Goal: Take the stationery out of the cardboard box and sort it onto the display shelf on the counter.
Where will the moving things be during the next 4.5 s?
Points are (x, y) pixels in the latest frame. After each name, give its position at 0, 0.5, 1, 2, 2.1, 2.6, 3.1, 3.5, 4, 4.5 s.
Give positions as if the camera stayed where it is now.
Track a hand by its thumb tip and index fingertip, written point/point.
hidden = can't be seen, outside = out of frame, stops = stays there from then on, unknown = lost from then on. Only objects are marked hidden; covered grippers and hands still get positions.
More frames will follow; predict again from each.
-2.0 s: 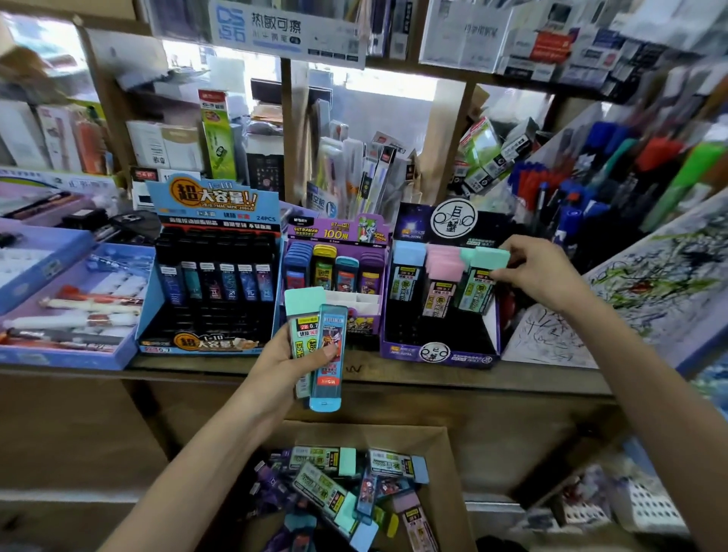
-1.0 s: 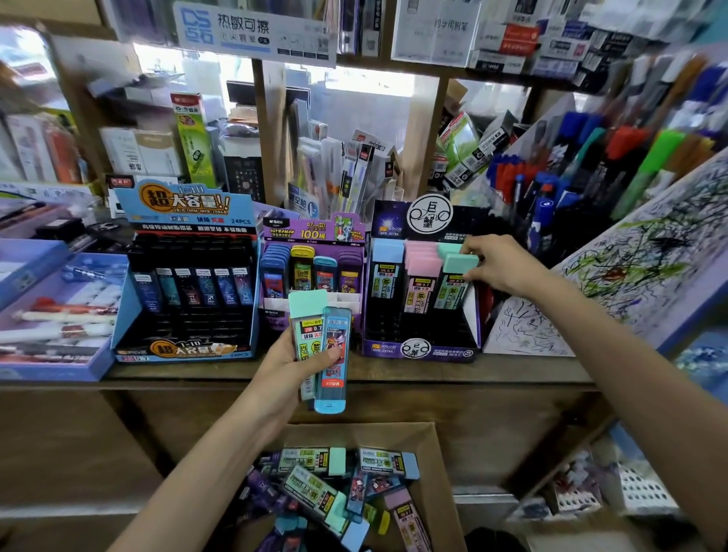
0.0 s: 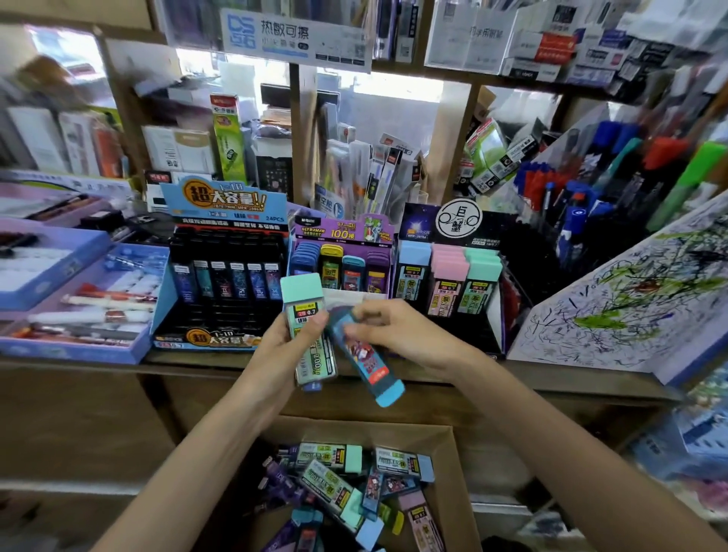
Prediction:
blue cartoon lead case: (365, 356) (339, 323) (357, 252) (353, 271) stops
mint green lead case: (308, 328) (276, 322) (287, 334) (315, 338) (328, 339) (489, 274) (479, 290) stops
slim blue lead tube: (312, 386) (292, 375) (290, 390) (305, 394) (317, 398) (356, 360) (362, 365) (365, 363) (341, 342) (235, 268)
left hand: (324, 318)/(330, 304) (301, 322)/(295, 300) (293, 322)/(299, 309) (324, 328)/(330, 314) (337, 330)/(343, 316) (367, 335)/(372, 333) (376, 340)/(383, 345) (376, 337)/(383, 342) (351, 311)/(356, 315) (196, 330)/(152, 300)
right hand: (343, 327)/(342, 330) (352, 333)/(351, 329) (365, 234)/(364, 230) (319, 295)/(320, 286) (333, 304)/(333, 294) (506, 257)/(509, 250) (492, 274)/(489, 265) (494, 274)/(497, 264) (351, 295)/(352, 291) (243, 233)/(245, 231)

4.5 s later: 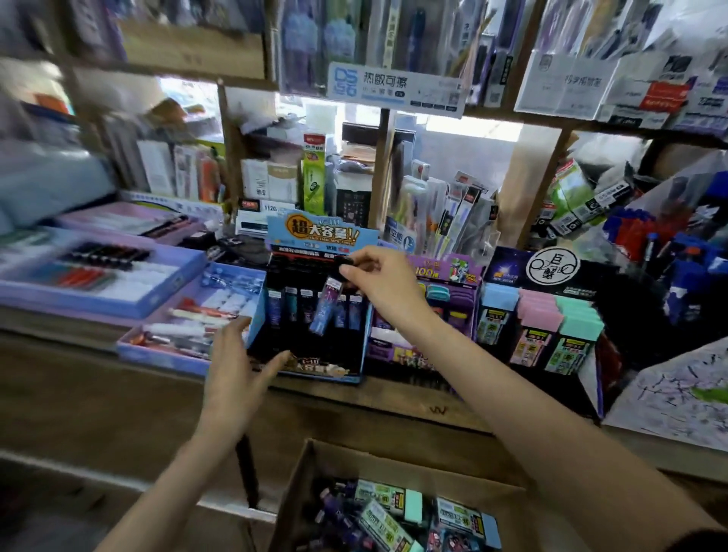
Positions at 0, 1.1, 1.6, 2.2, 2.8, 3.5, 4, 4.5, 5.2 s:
slim blue lead tube: (328, 299) (288, 307) stops
mint green lead case: (389, 532) (389, 532) (389, 532) (389, 532) outside outside (454, 518) (505, 490) (596, 342)
mint green lead case: (389, 499) (389, 499) (389, 499) (389, 499) (388, 551) outside (428, 514) (452, 493) (471, 398)
slim pink-purple lead tube: hidden hidden hidden hidden hidden (321, 531) (374, 475) (379, 449) (398, 364)
slim dark purple lead tube: hidden hidden hidden hidden hidden outside outside (393, 541) (417, 438)
left hand: (286, 355)/(248, 322) (279, 417)/(273, 393) (360, 525)/(346, 495) outside/(341, 508) outside/(324, 551) (338, 540)/(343, 535) (410, 489)/(404, 481) (419, 472)/(411, 462) (434, 378)/(435, 361)
right hand: (342, 267)/(343, 265) (325, 350)/(323, 342) (412, 529)/(411, 506) outside/(401, 548) outside/(398, 532) outside (451, 524)/(434, 506) (506, 492)/(507, 493) (595, 327)/(600, 321)

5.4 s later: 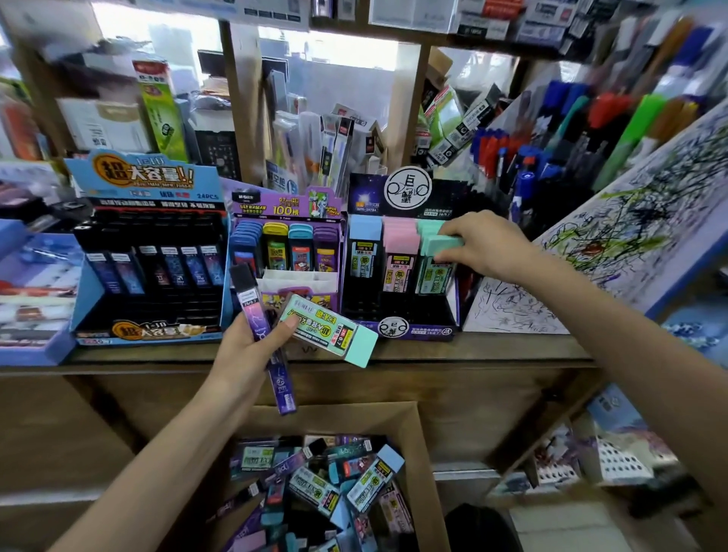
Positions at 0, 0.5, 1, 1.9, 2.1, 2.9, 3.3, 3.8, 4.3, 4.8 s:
mint green lead case: (328, 329) (326, 312) (345, 299) (445, 269) (441, 275) stops
slim pink-purple lead tube: (254, 310) (250, 295) (262, 284) (303, 287) (303, 290) (311, 295) (306, 298) (246, 232) (157, 260) (150, 270)
slim dark purple lead tube: (280, 380) (281, 367) (303, 356) (310, 369) (307, 373) (310, 376) (299, 381) (179, 378) (102, 382) (93, 352)
left hand: (295, 317)/(296, 301) (293, 302)/(295, 287) (307, 289)/(308, 279) (312, 287)/(325, 295) (314, 291)/(325, 301) (323, 297)/(329, 305) (317, 303)/(324, 300) (176, 306)/(186, 307) (81, 322)/(103, 316) (66, 298)/(91, 296)
right hand: (432, 254)/(436, 235) (433, 259)/(437, 231) (388, 300)/(383, 300) (457, 243)/(452, 233) (447, 248)/(437, 236) (442, 254)/(440, 238) (308, 277)/(310, 277) (257, 206)/(263, 207) (141, 235)/(150, 223) (135, 253)/(166, 275)

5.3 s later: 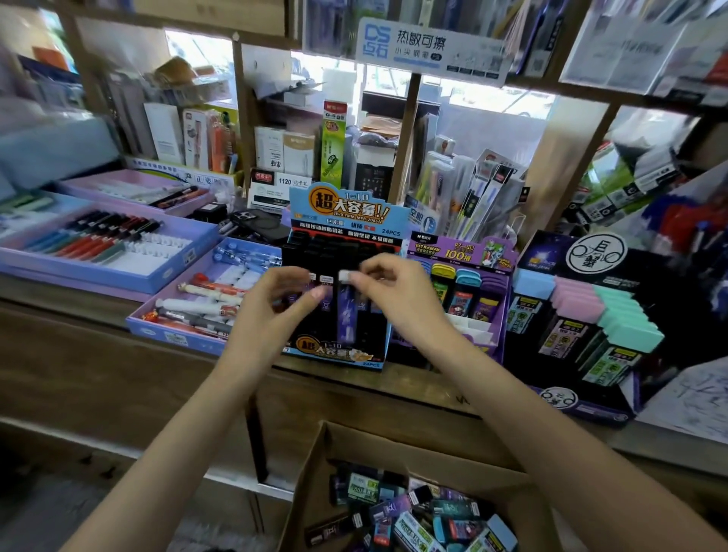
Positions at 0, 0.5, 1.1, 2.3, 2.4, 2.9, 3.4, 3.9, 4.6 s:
slim dark purple lead tube: (347, 305) (344, 291) stops
blue cartoon lead case: hidden hidden hidden outside outside outside (462, 507) (479, 500) (483, 462)
blue cartoon lead case: hidden hidden outside outside outside outside (399, 518) (413, 528) outside
pink lead case: hidden hidden hidden outside outside outside (418, 544) (430, 484) (418, 445)
slim purple lead tube with gray back: hidden hidden hidden hidden hidden hidden outside (464, 546) (444, 479)
left hand: (322, 293)/(314, 276) (313, 350)/(309, 323) (328, 373)/(331, 356) outside/(357, 544) outside/(355, 542) outside (404, 499)/(402, 493) (418, 490)/(413, 486) (447, 489)/(446, 476)
right hand: (345, 275)/(352, 276) (350, 274)/(350, 265) (384, 309)/(382, 309) outside outside outside (445, 521)/(441, 510) (459, 506)/(454, 492) (482, 456)/(459, 447)

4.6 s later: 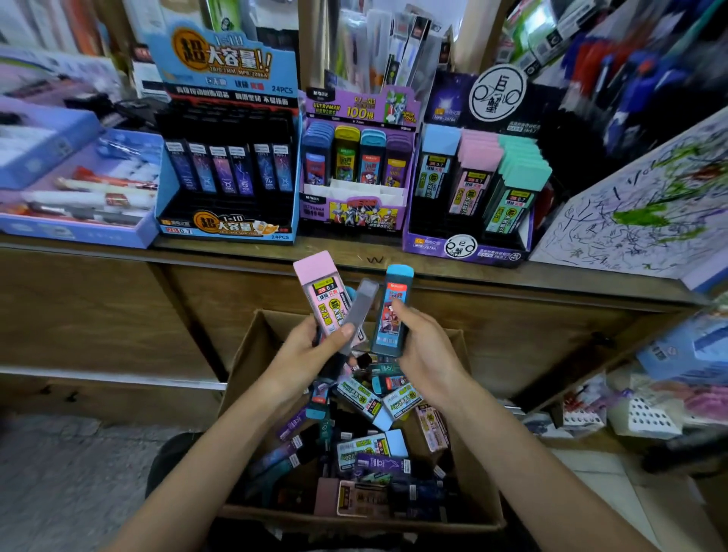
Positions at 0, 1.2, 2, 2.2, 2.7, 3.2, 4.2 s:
blue cartoon lead case: (392, 310) (375, 132) (370, 158) stops
blue cartoon lead case: (320, 395) hidden (262, 253) (271, 247) (307, 253) (320, 246) (188, 250)
pink lead case: (328, 300) (250, 202) (264, 198) (272, 194) (308, 198) (316, 203) (206, 205)
slim purple lead tube with gray back: (351, 324) (288, 233) (303, 225) (310, 220) (378, 196) (351, 220) (283, 127)
left hand: (352, 330)/(355, 323) (282, 232)/(286, 222) (297, 227)/(301, 219) (304, 219)/(309, 214) (313, 201)/(323, 204) (319, 188)/(344, 198) (215, 210)/(228, 204)
right hand: (389, 303)/(373, 302) (379, 142)/(383, 88) (376, 151)/(387, 136) (368, 137)/(374, 137) (379, 170)/(373, 165) (345, 239)/(343, 212) (292, 88)/(297, 77)

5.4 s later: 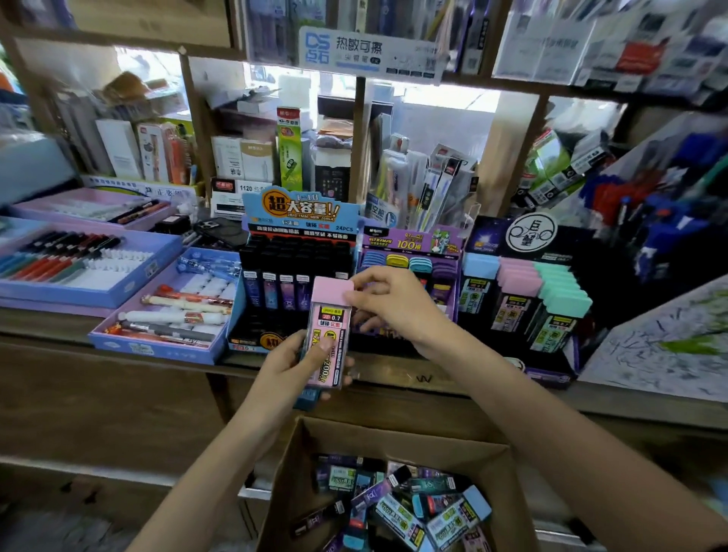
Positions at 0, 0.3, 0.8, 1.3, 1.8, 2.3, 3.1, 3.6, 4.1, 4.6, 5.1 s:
blue cartoon lead case: (307, 396) (358, 348) (399, 359) (409, 360) (415, 362) (421, 354) (422, 278) (414, 289) (414, 281) (414, 281) hidden
pink lead case: (328, 332) (446, 293) (502, 302) (503, 306) (506, 306) (507, 311) (513, 303) stops
left hand: (329, 340)/(338, 332) (367, 327)/(381, 326) (416, 338)/(426, 339) (428, 340)/(440, 342) (434, 341)/(442, 340) (440, 332)/(449, 331) (361, 349)/(333, 315) (349, 344)/(339, 316) (368, 514)/(365, 500) outside outside
right hand: (343, 297)/(346, 292) (476, 270)/(482, 262) (527, 284)/(525, 277) (529, 285)/(528, 272) (534, 285)/(538, 277) (528, 288)/(528, 272) (439, 249)/(434, 248) (429, 275)/(435, 259) (452, 519)/(447, 508) outside outside

